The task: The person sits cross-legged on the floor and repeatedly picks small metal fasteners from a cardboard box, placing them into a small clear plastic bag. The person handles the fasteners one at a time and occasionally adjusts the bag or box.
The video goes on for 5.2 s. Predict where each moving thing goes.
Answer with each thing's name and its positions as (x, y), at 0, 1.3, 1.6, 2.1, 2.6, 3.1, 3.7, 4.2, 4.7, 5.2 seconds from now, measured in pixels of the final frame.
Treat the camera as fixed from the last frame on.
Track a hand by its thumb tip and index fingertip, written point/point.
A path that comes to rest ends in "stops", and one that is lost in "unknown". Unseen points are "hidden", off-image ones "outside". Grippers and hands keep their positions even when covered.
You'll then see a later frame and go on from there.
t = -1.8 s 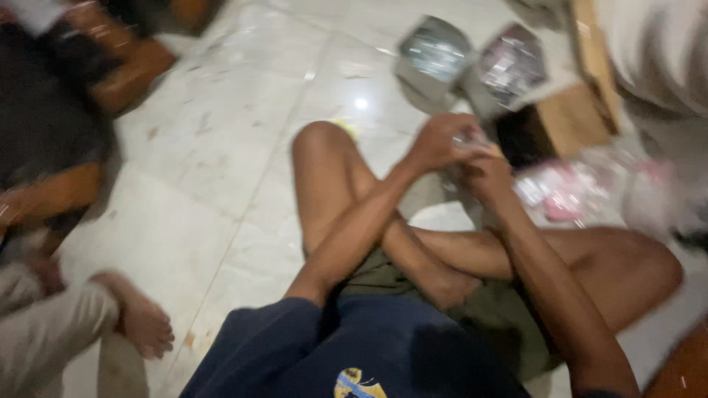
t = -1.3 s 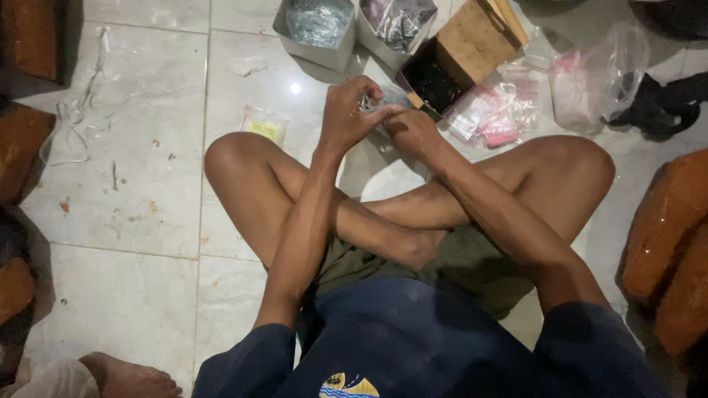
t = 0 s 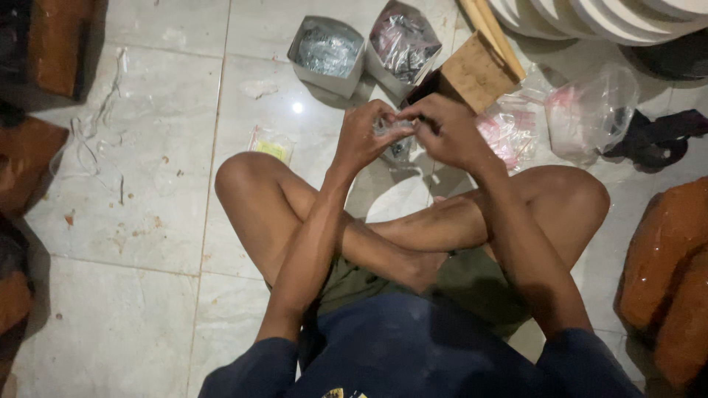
small clear zip bag with fasteners: (389, 127) (397, 120) (393, 122) (414, 81) hidden hidden hidden hidden hidden hidden
small clear zip bag: hidden hidden hidden hidden hidden hidden (513, 107) (398, 125) (395, 123) (406, 126)
left hand: (411, 131)/(394, 118) (388, 106)/(390, 110) (390, 114)/(390, 119) (355, 108)/(356, 115) (374, 120)/(372, 123) (374, 118)/(370, 121) (374, 122)/(373, 121) (387, 111)/(392, 110) (389, 123)/(386, 97) (392, 128)/(398, 97)
right hand: (416, 122)/(400, 114) (409, 103)/(408, 103) (396, 114)/(400, 116) (418, 84)/(414, 83) (498, 124)/(514, 120) (489, 128)/(508, 122) (515, 108)/(531, 114) (394, 136)/(401, 139) (407, 115)/(409, 106) (426, 96)/(411, 104)

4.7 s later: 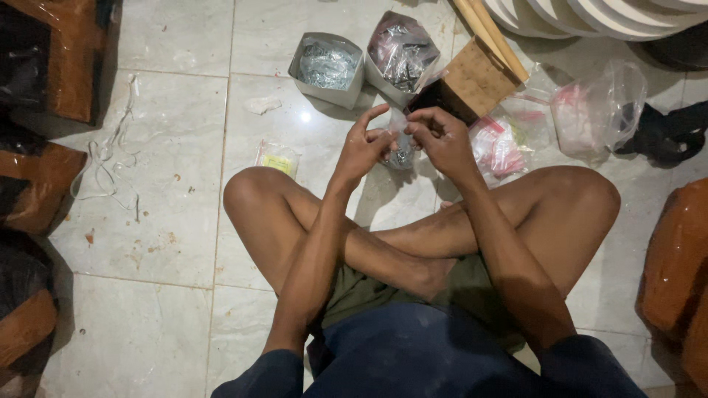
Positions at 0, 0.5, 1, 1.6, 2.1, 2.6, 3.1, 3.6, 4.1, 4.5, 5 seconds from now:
small clear zip bag: (398, 133) (409, 136) (404, 134) (401, 137) (400, 138) (393, 137) (396, 137) (393, 139) (383, 138) stops
left hand: (392, 134)/(388, 107) (396, 138)/(399, 108) (382, 130)/(382, 97) (393, 129)/(395, 125) (397, 126)/(395, 126) (384, 121)/(386, 126) (388, 159)/(396, 99) (394, 141)/(395, 125) (398, 139)/(392, 128) (395, 138)/(393, 124) (401, 134)/(396, 125)
right hand: (409, 125)/(411, 116) (428, 105)/(414, 113) (417, 126)/(419, 126) (403, 142)/(415, 120) (404, 135)/(406, 134) (395, 146)/(399, 141) (404, 152)/(397, 129) (412, 160)/(393, 140) (440, 129)/(446, 122) (443, 126)/(448, 127) (442, 123)/(450, 124)

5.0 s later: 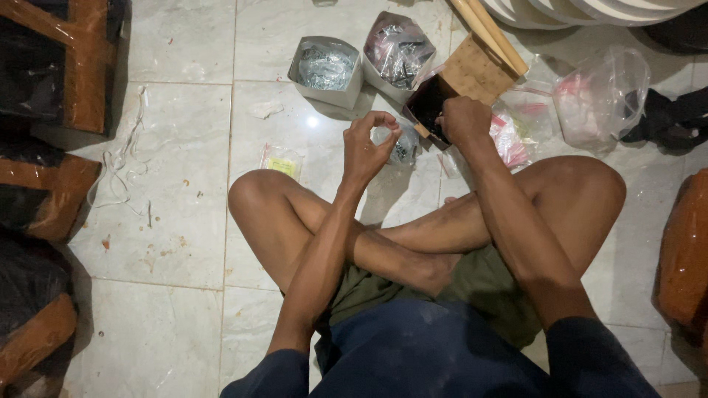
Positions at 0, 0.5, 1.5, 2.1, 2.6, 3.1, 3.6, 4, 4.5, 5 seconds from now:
small clear zip bag: (384, 135) (382, 133) (385, 131) (372, 129) (371, 129) (389, 135) (388, 133) (373, 139) (367, 140) (379, 134)
few black screws: hidden (442, 125) (389, 124) (368, 130) (369, 132) (385, 137) (381, 135) (372, 143) (368, 143) (373, 134)
left hand: (400, 130)/(395, 121) (401, 130)/(389, 122) (403, 129)/(394, 120) (390, 122)/(380, 114) (392, 123)/(382, 116) (406, 127)/(398, 121) (407, 130)/(396, 119) (370, 117)/(362, 108) (358, 115)/(354, 104) (400, 132)/(392, 120)
right hand: (443, 119)/(451, 119) (440, 124)/(449, 121) (383, 133)/(386, 106) (401, 147)/(406, 146) (399, 146)/(405, 149) (390, 128)/(387, 126) (402, 121)/(388, 113) (403, 155)/(402, 149) (401, 151)/(407, 149) (401, 149)/(411, 154)

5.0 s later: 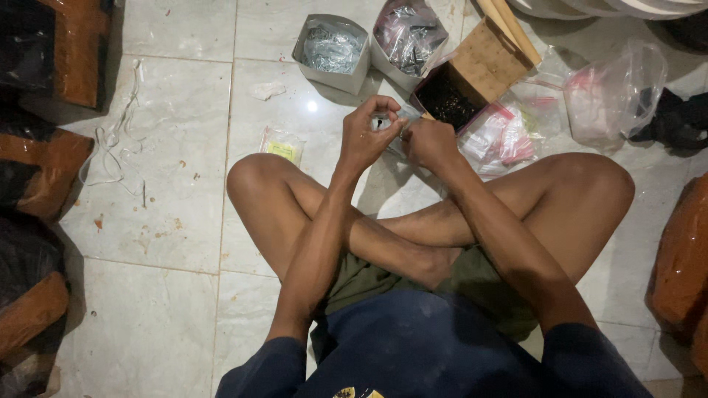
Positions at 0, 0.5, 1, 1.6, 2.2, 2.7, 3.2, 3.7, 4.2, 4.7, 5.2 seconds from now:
small clear zip bag: (383, 123) (394, 121) (382, 116) (390, 126) (393, 128) (412, 79) outside outside outside (398, 11) (402, 20)
small clear zip bag: hidden hidden hidden hidden hidden hidden hidden hidden hidden (513, 100) (525, 90)
few black screws: (379, 123) hidden hidden hidden hidden hidden outside hidden hidden hidden hidden
left hand: (407, 122)/(399, 109) (407, 121)/(403, 108) (403, 108)/(392, 95) (387, 107)/(385, 68) (401, 119)/(393, 121) (346, 96)/(346, 96) (362, 70)/(360, 62) (370, 0)/outside outside (406, 30)/(404, 7) (418, 45)/(415, 4)
right hand: (405, 139)/(415, 144) (404, 111)/(404, 107) (418, 119)/(416, 116) (388, 118)/(390, 112) (399, 122)/(401, 118) (410, 87)/(411, 81) (477, 74)/(480, 62) (495, 120)/(506, 118) (510, 123)/(518, 114) (517, 106)/(510, 100) (528, 93)/(519, 85)

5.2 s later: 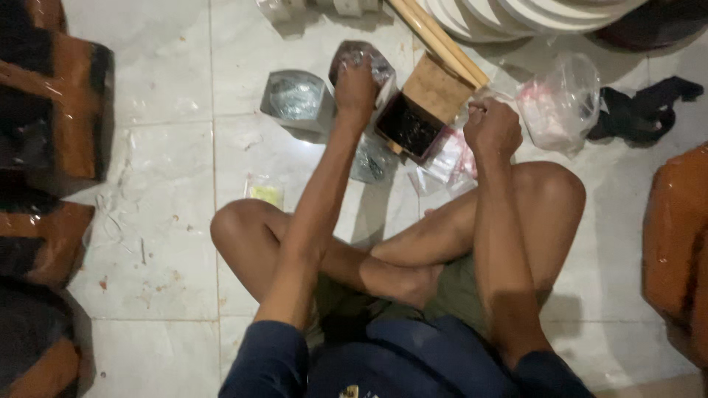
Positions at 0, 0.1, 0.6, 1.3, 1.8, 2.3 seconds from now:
small clear zip bag: (476, 109) (473, 109) (467, 113) (366, 142) (359, 152) (372, 159)
left hand: (377, 81)/(367, 47) (382, 84)/(368, 47) (352, 103)/(347, 77) (362, 138)/(366, 135) (341, 133)/(339, 129) (372, 156)/(377, 145)
right hand: (479, 111)/(470, 105) (476, 112)/(467, 104) (446, 103)/(452, 107) (370, 145)/(370, 139) (367, 149)/(367, 148) (373, 148)/(386, 155)

